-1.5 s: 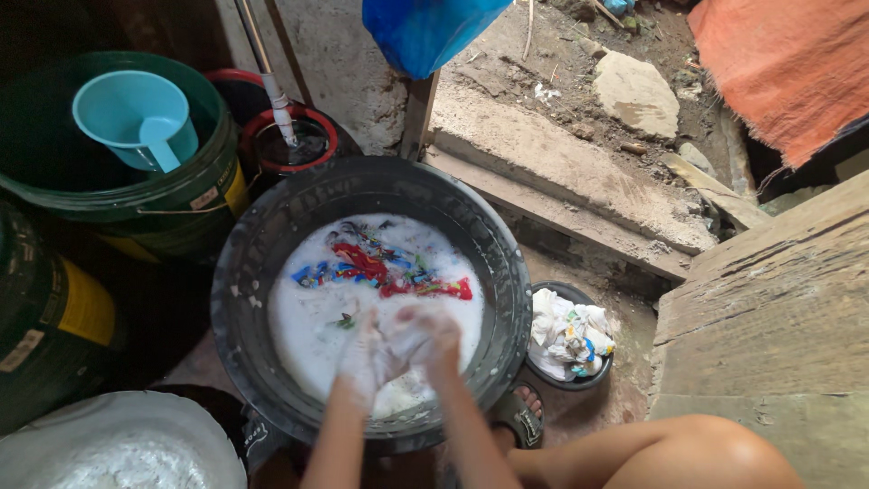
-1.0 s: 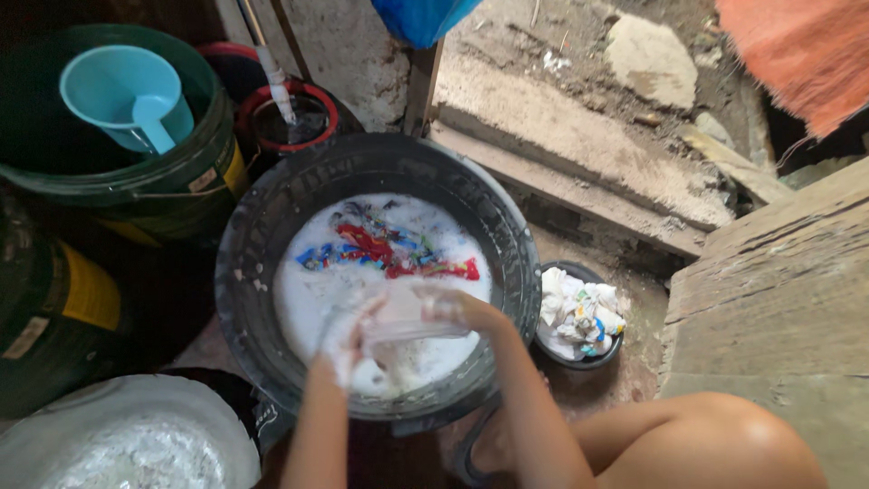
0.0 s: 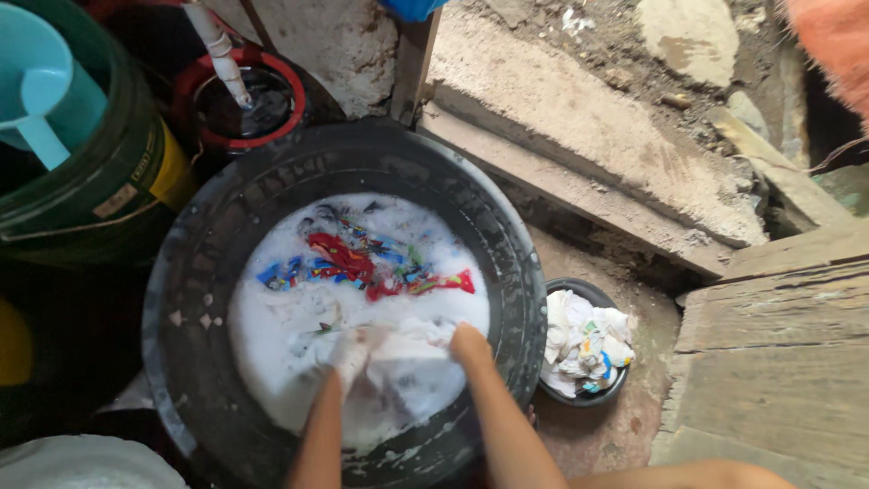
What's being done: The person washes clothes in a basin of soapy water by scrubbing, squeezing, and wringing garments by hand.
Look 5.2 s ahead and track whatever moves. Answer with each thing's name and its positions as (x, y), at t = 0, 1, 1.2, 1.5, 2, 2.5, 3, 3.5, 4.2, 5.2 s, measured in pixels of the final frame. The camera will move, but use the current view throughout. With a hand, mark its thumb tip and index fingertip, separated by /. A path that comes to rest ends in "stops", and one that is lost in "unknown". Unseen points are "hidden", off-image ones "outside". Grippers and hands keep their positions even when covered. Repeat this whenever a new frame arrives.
wet white garment: (405, 356) (397, 393) (388, 380) (379, 397) (391, 404) (386, 389) (393, 393) (401, 406) (383, 413) (395, 404)
left hand: (388, 330)/(391, 326) (402, 354)/(416, 358) (360, 333)/(369, 331) (398, 338)/(408, 341) (384, 376)/(380, 391) (412, 365)/(425, 378) (411, 395)/(404, 377) (412, 366)/(435, 381) (399, 387)/(394, 329) (403, 399)/(404, 398)
right hand: (445, 328)/(461, 321) (402, 319)/(414, 317) (425, 355)/(418, 356) (369, 372)/(385, 357) (424, 394)/(430, 388) (404, 328)/(424, 325) (427, 344)/(439, 374) (420, 321)/(426, 334) (401, 426)/(399, 387) (439, 300)/(431, 301)

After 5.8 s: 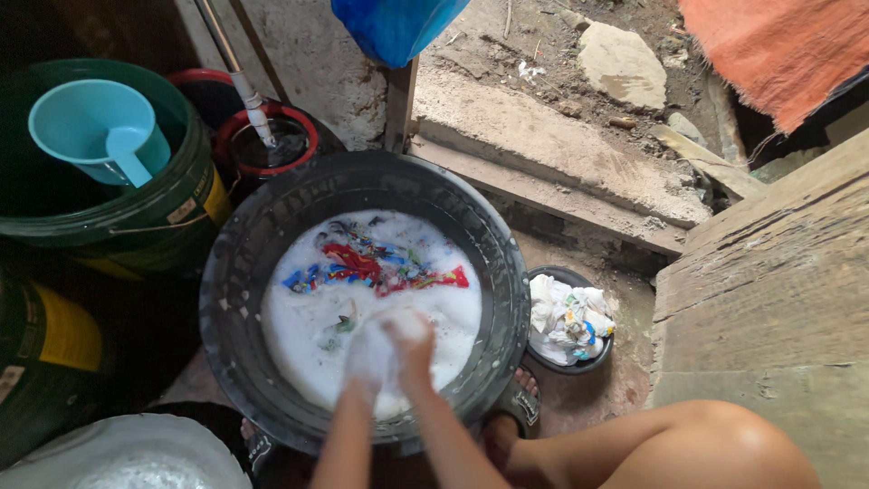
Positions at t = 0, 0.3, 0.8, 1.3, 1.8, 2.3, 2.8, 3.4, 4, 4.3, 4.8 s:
wet white garment: (382, 348) (402, 340) (386, 302) (367, 324) (385, 310) (354, 309) (393, 361) (392, 312) (387, 315) (387, 317) (379, 306)
left hand: (383, 311)/(398, 312) (388, 304)/(403, 304) (380, 252)/(388, 250) (355, 291)/(368, 292) (336, 300)/(348, 299) (329, 287)/(343, 278) (391, 338)/(389, 334) (402, 313)/(391, 301) (379, 293)/(392, 298) (368, 290)/(382, 294) (365, 283)/(377, 286)
right hand: (398, 320)/(399, 310) (408, 301)/(422, 291) (412, 307)/(411, 301) (371, 266)/(371, 275) (442, 239)/(440, 254) (390, 324)/(389, 307) (406, 286)/(402, 281) (418, 280)/(400, 279) (401, 300)/(395, 299) (407, 289)/(422, 294) (388, 311)/(390, 306)

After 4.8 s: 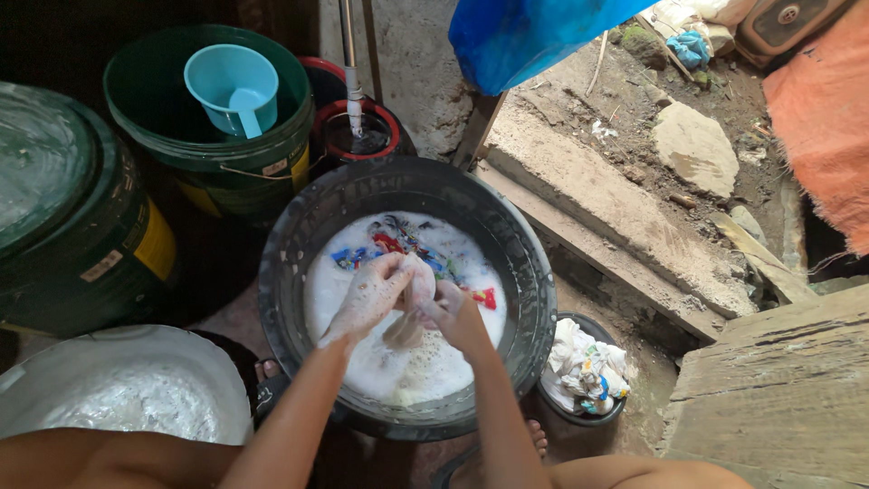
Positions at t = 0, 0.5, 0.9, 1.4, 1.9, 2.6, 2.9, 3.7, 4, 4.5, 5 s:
wet white garment: (414, 293) (425, 311) (413, 307) (409, 312) (397, 310) (393, 330) (401, 324) (404, 335) (427, 302) (414, 340) (423, 319)
left hand: (409, 269)/(418, 275) (378, 296)/(377, 294) (372, 270)/(389, 271) (397, 278)/(416, 286) (356, 270)/(374, 286) (402, 322)/(411, 316) (389, 299)/(397, 297) (414, 315)/(422, 310) (393, 303)/(386, 300) (422, 306)/(429, 310) (406, 298)/(409, 309)
right hand: (420, 301)/(422, 298) (471, 321)/(486, 275) (486, 302)/(487, 292) (392, 327)/(380, 319) (462, 287)/(438, 283) (424, 312)/(410, 310) (428, 302)/(426, 296) (461, 279)/(460, 291) (501, 276)/(488, 277) (438, 282)/(435, 289) (490, 287)/(467, 286)

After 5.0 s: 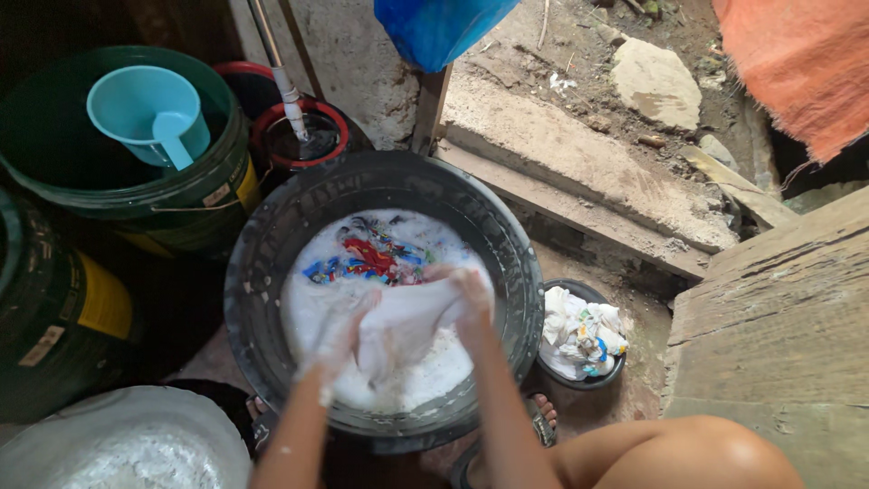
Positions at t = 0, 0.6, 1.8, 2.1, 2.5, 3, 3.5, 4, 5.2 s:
wet white garment: (402, 321) (402, 340) (404, 304) (397, 351) (399, 341) (383, 349) (402, 341) (406, 315) (414, 330)
left hand: (381, 303)/(387, 311) (392, 336)/(377, 341) (379, 294)/(388, 299) (383, 308)/(403, 312) (405, 337)/(404, 329) (398, 309)/(416, 310) (365, 338)/(370, 330) (353, 261)/(357, 278) (426, 285)/(435, 289)
right hand: (464, 276)/(440, 278) (425, 328)/(435, 329) (453, 282)/(446, 270) (396, 292)/(405, 290) (403, 333)/(414, 329) (381, 305)/(394, 299) (431, 342)/(437, 337) (443, 310)/(446, 304) (416, 281)/(434, 276)

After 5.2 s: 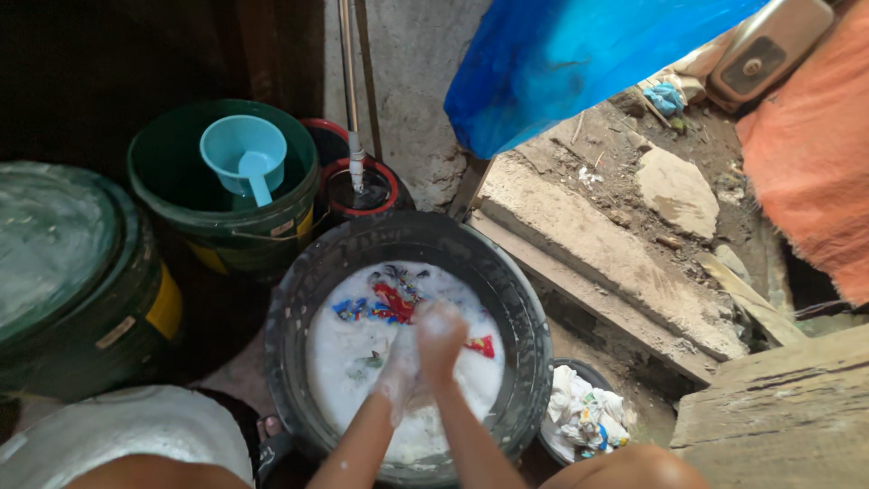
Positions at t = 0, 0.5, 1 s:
wet white garment: (413, 359) (439, 349) (420, 355)
right hand: (424, 312)/(440, 311) (447, 333)/(452, 333) (437, 286)/(441, 294)

